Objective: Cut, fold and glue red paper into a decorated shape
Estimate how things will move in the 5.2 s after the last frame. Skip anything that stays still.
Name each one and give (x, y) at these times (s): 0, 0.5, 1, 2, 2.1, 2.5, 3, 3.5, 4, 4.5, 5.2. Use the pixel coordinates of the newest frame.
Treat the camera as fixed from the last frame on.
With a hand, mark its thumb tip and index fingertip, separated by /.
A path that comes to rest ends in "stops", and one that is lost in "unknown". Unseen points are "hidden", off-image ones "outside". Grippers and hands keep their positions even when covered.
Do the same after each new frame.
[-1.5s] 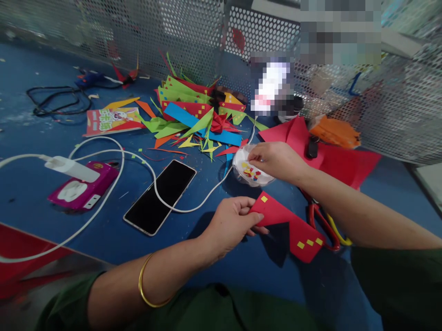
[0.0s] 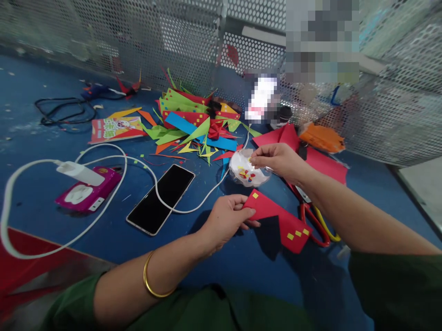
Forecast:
red paper shape with yellow squares: (278, 213) (277, 208) (274, 212) (259, 208) (259, 208) (259, 208) (268, 203) (267, 199) (265, 197) (268, 197) (276, 208)
small yellow paper square: (250, 160) (274, 185) (271, 203) (260, 204) (260, 203) (262, 203) (272, 201) (269, 203) (262, 207) (262, 206) (273, 204)
left hand: (256, 211)/(260, 208) (258, 208)/(262, 203) (261, 210)/(261, 206) (259, 207)/(259, 207) (259, 207)/(259, 207) (257, 204)/(257, 200) (259, 204)/(247, 194) (266, 207)/(263, 207) (263, 209)/(261, 209) (261, 205)/(259, 207) (263, 209)/(261, 209)
right hand: (247, 162)/(251, 162) (279, 183)/(276, 187) (277, 201)/(274, 206) (265, 203)/(264, 208) (264, 203)/(264, 208) (267, 202)/(265, 206) (274, 200)/(274, 206) (274, 201)/(272, 206) (267, 206)/(264, 209) (268, 206)/(267, 208) (276, 204)/(276, 207)

